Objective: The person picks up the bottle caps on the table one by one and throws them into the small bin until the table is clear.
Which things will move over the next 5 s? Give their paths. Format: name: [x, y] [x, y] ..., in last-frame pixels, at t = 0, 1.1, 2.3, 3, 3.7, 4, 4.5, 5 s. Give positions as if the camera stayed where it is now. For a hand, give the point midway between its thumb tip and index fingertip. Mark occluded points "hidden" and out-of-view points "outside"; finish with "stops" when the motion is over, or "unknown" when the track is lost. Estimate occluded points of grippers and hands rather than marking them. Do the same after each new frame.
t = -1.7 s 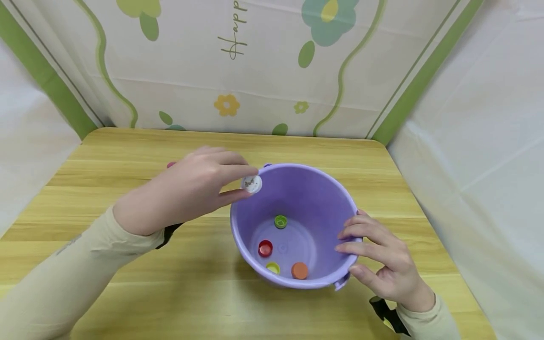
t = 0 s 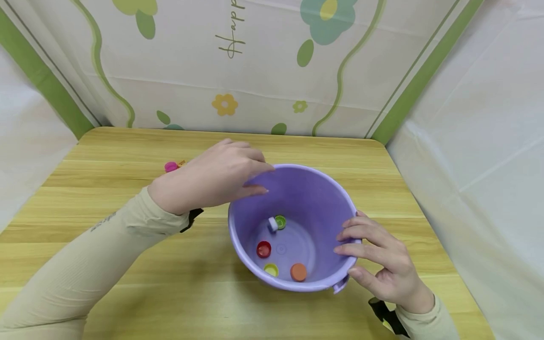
orange bottle cap: hidden [189, 181] [194, 179] [192, 179] [195, 182] [194, 182] [196, 181] [211, 162]
left hand: [266, 186] [202, 170] [195, 181] [191, 183] [192, 187] [192, 186] [195, 186] [216, 169]

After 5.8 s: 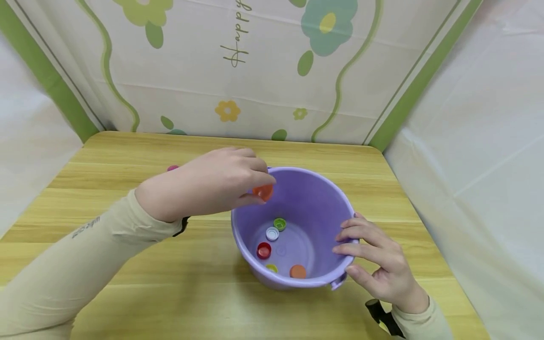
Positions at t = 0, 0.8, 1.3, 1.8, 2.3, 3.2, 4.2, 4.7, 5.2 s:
orange bottle cap: [264, 192] [266, 195] [280, 224] stops
left hand: [259, 203] [263, 204] [262, 206] [256, 200] [217, 168] [199, 172] stops

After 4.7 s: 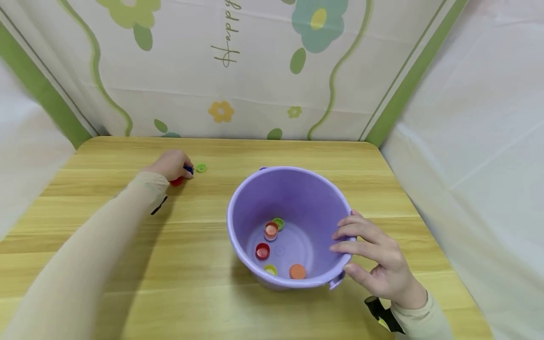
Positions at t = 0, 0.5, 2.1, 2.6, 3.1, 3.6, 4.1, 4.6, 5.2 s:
blue bottle cap: [189, 170] [189, 169] [256, 205] [257, 208] [263, 242] stops
left hand: [190, 173] [190, 174] [258, 209] [259, 214] [260, 213] [246, 198] [214, 168] [183, 170] [178, 182]

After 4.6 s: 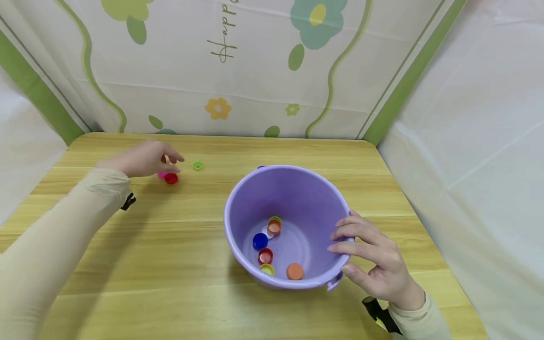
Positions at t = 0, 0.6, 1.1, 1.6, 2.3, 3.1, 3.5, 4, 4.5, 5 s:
red bottle cap: [171, 178] [170, 175] [171, 175] [182, 167] [213, 164] [257, 202] [274, 221] [281, 234] [287, 244] [292, 250]
left hand: [178, 168] [173, 180] [175, 183] [184, 173] [215, 172] [260, 208] [276, 225] [279, 235] [278, 238] [286, 243]

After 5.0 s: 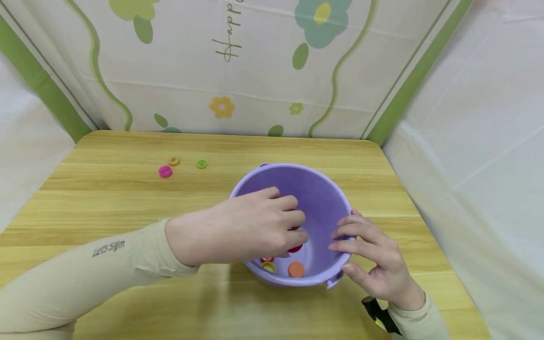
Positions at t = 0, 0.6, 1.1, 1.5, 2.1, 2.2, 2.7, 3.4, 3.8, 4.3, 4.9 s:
pink bottle cap: [166, 171] [166, 171] [166, 171] [166, 171] [166, 171] [166, 171] [165, 168] [168, 173] [185, 158] [204, 160] [219, 162]
left hand: [289, 241] [281, 230] [234, 170] [201, 154] [173, 167] [172, 170] [169, 175] [172, 176] [186, 163] [207, 167] [223, 170]

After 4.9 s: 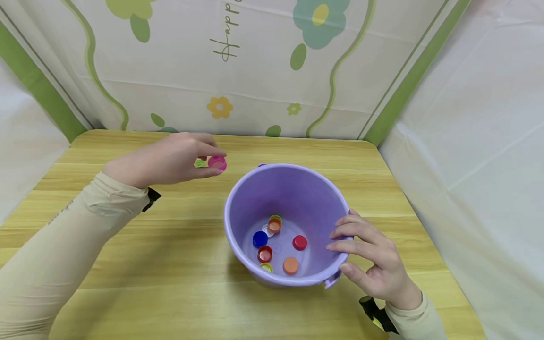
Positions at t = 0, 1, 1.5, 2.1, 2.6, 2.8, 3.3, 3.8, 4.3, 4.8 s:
pink bottle cap: [218, 163] [272, 181] [283, 199] [289, 246] stops
left hand: [221, 171] [275, 190] [289, 206] [283, 203] [266, 193] [259, 188] [236, 168] [215, 158] [205, 158] [204, 165]

